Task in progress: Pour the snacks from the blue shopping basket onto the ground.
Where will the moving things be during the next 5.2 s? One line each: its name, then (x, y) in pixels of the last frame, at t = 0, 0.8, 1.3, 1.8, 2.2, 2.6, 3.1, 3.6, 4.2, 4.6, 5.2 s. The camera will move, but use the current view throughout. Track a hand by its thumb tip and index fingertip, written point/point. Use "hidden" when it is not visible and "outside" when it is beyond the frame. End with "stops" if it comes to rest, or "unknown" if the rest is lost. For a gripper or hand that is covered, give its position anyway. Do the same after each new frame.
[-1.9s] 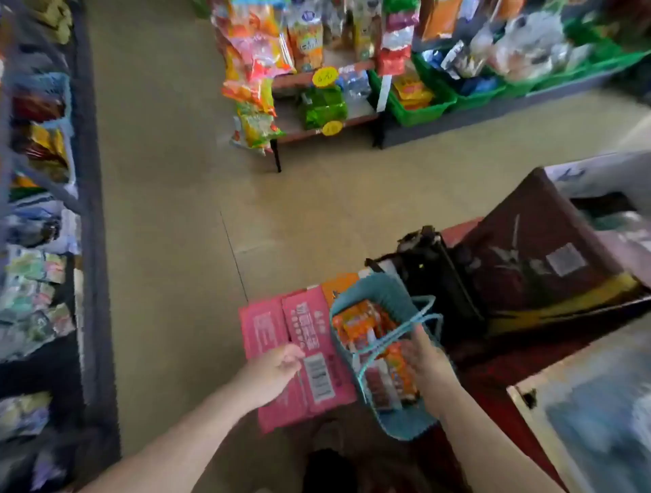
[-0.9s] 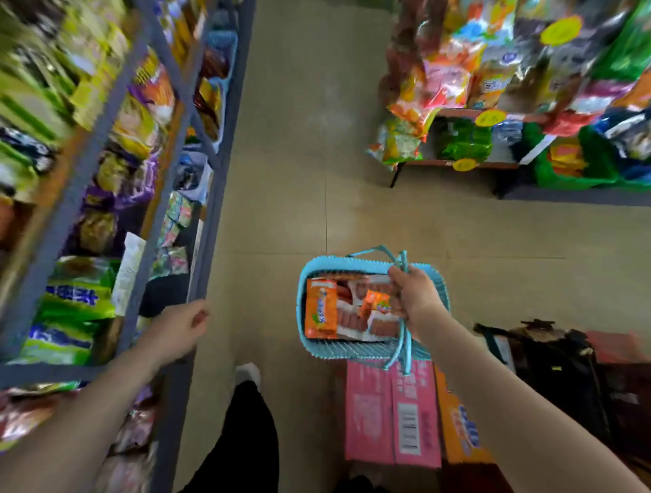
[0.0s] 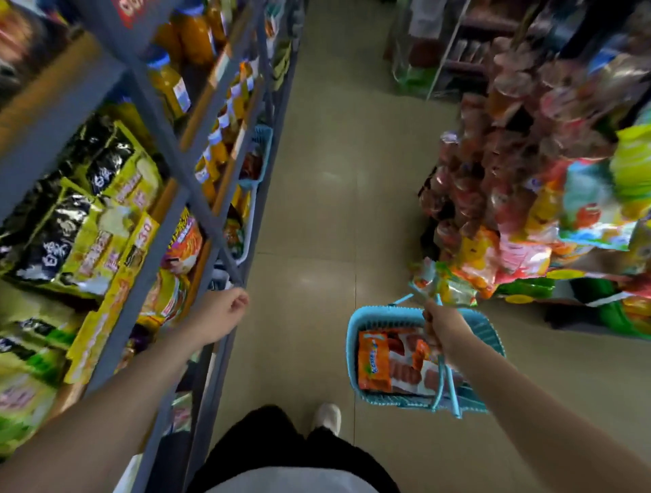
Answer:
blue plastic shopping basket: (422, 358) (388, 116) (396, 29) outside outside outside (316, 22) (313, 56) (306, 76) (309, 85) (310, 96)
left hand: (244, 304)/(249, 302) (295, 77)/(297, 78) (308, 31)/(308, 36) outside outside outside (318, 28)/(317, 33) (313, 61)/(316, 58) (307, 91)/(304, 101) (318, 103)/(313, 108) (320, 113)/(319, 120)
right hand: (425, 299)/(432, 319) (401, 100)/(402, 100) (400, 18)/(402, 16) outside outside outside (314, 29)/(314, 29) (307, 62)/(306, 66) (298, 60)/(294, 62) (299, 71)/(293, 70) (300, 84)/(294, 85)

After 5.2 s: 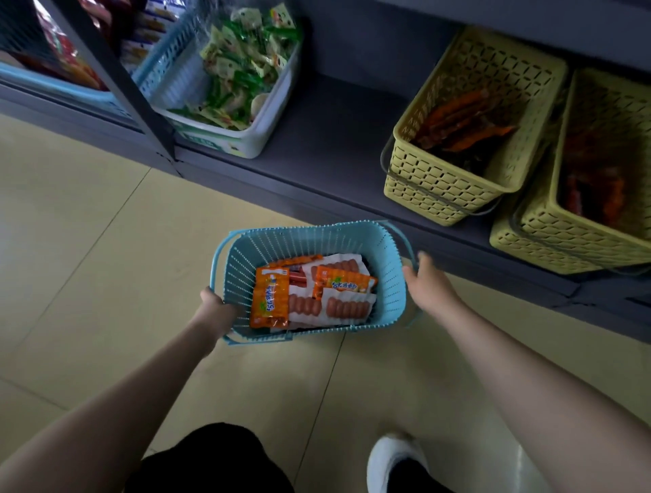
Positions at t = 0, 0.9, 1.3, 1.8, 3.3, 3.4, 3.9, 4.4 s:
blue plastic shopping basket: (313, 281) (266, 266) stops
orange mini sausage pack: (346, 299) (298, 286) (301, 226) (406, 257) (512, 349) stops
orange mini sausage pack: (302, 305) (266, 293) (283, 298) (375, 241) (482, 332) stops
orange mini sausage pack: (334, 269) (334, 269) (334, 269) (334, 269) (276, 249) (287, 249) (319, 256) (318, 254)
orange mini sausage pack: (271, 298) (271, 298) (271, 298) (271, 298) (271, 298) (271, 298) (251, 289) (266, 268)
left hand: (238, 309)/(218, 297) (244, 278)/(249, 257) (265, 304)/(264, 270) (364, 252)/(358, 253) (301, 250)/(296, 244) (312, 244)/(311, 233) (257, 289)/(233, 277) (268, 272)/(251, 260)
right hand: (403, 265)/(418, 251) (314, 273)/(302, 248) (297, 245)/(297, 231) (405, 256)/(417, 249) (344, 248)/(340, 234) (315, 243)/(330, 218) (312, 232)/(311, 236) (315, 232)/(313, 233)

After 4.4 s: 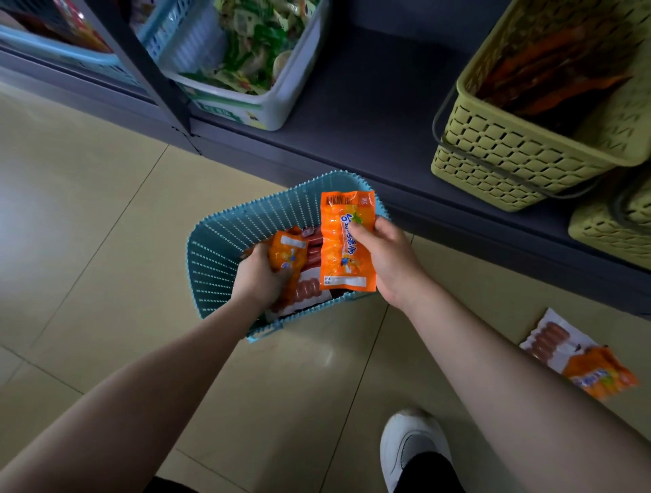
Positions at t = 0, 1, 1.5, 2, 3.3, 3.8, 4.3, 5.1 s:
orange mini sausage pack: (348, 241) (584, 374) (560, 346) (588, 340) stops
orange mini sausage pack: (307, 291) (307, 291) (307, 291) (307, 291) (311, 241) (340, 224) (458, 228) (629, 365)
orange mini sausage pack: (273, 239) (273, 239) (273, 239) (273, 239) hidden (285, 245) (392, 230) hidden
left hand: (290, 264)/(272, 249) (458, 340)/(466, 330) (531, 373)/(530, 341) (510, 330)/(521, 319) (298, 239)/(308, 240) (272, 253)/(262, 248) (387, 229)/(387, 219) (496, 323)/(499, 313)
right hand: (347, 219)/(345, 220) (576, 352)/(589, 354) (536, 418)/(553, 365) (529, 348)/(512, 324) (314, 236)/(310, 232) (337, 204)/(334, 215) (451, 202)/(446, 215) (616, 353)/outside

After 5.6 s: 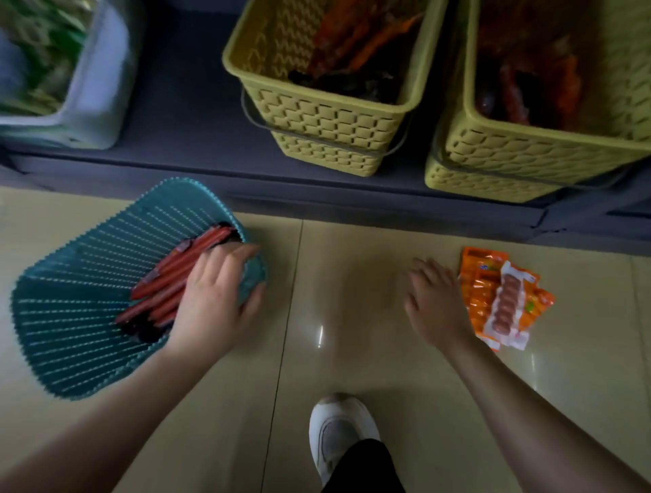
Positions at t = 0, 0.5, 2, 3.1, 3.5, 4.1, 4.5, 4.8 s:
blue plastic shopping basket: (137, 288) (159, 302) (136, 312) stops
bunch of red sausage sticks: (168, 287) (168, 287) (208, 247) (388, 286) (392, 296) (329, 289) stops
bunch of red sausage sticks: hidden (188, 322) (232, 324) (310, 265) (359, 274) (228, 245) stops
pair of red sausage sticks: hidden (170, 282) (170, 282) (170, 282) (170, 282) (170, 282) (184, 271) (181, 274)
left hand: (262, 281)/(251, 250) (208, 362)/(216, 360) (215, 337)/(215, 303) (314, 294)/(315, 280) (354, 297)/(353, 282) (175, 261)/(184, 244) (197, 284)/(170, 268) (195, 285)/(163, 278)
right hand: (405, 296)/(405, 290) (184, 260)/(178, 259) (215, 273)/(209, 251) (372, 292)/(378, 297) (394, 292)/(391, 286) (245, 228)/(233, 227) (198, 231)/(190, 235) (205, 244)/(199, 248)

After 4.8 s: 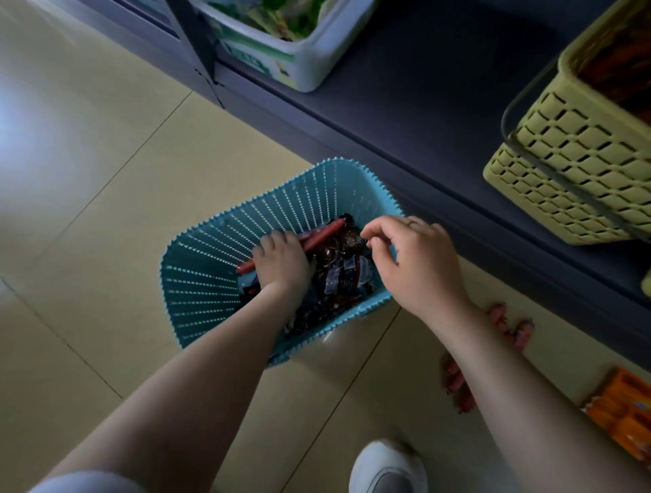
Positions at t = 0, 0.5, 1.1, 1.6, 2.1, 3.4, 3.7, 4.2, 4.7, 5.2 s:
blue plastic shopping basket: (280, 262) (280, 262) (280, 262) (280, 262) (280, 262) (280, 262) (280, 262) (280, 262) (211, 248) (204, 261)
pair of red sausage sticks: (305, 242) (316, 248) (343, 222) (469, 261) (400, 322) (400, 322) (400, 322) (400, 322) (409, 328) (420, 357)
left hand: (311, 258)/(284, 236) (298, 262)/(286, 245) (333, 200)/(353, 192) (299, 265)/(293, 241) (289, 244)/(288, 240) (306, 324)/(291, 260) (302, 323)/(293, 258) (258, 281)/(236, 239) (301, 264)/(318, 226) (316, 290)/(327, 258)
right hand: (376, 237)/(364, 237) (370, 236)/(357, 234) (338, 211)/(328, 202) (452, 232)/(451, 228) (449, 320)/(446, 306) (438, 215)/(425, 199) (323, 258)/(333, 245) (308, 202)/(317, 195) (402, 339)/(404, 310) (398, 292)/(392, 283)

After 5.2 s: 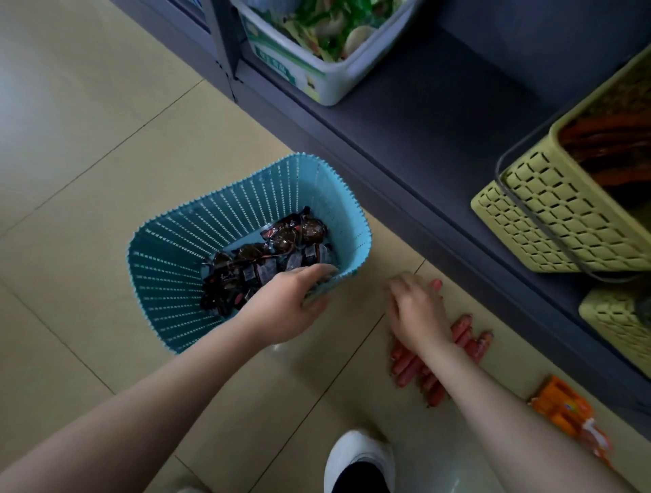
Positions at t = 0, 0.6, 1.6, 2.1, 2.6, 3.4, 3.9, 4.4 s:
blue plastic shopping basket: (249, 252) (203, 228) stops
handful of dark snack packets: (254, 272) (266, 272) (253, 223) (291, 281) (331, 295) (316, 291) stops
handful of dark snack packets: (303, 239) (291, 248) (354, 223) (324, 139) (364, 271) hidden hidden hidden
left hand: (328, 288)/(338, 260) (272, 298)/(263, 239) (273, 235)/(253, 216) (294, 294)/(287, 258) (328, 306)/(322, 276) (244, 275)/(239, 232) (233, 270)/(231, 266) (235, 316)/(226, 267)
right hand: (391, 297)/(386, 289) (295, 281)/(287, 224) (346, 228)/(353, 207) (326, 147)/(329, 135) (355, 278)/(363, 269) (307, 229)/(281, 202) (271, 246)/(257, 235) (283, 254)/(270, 232)

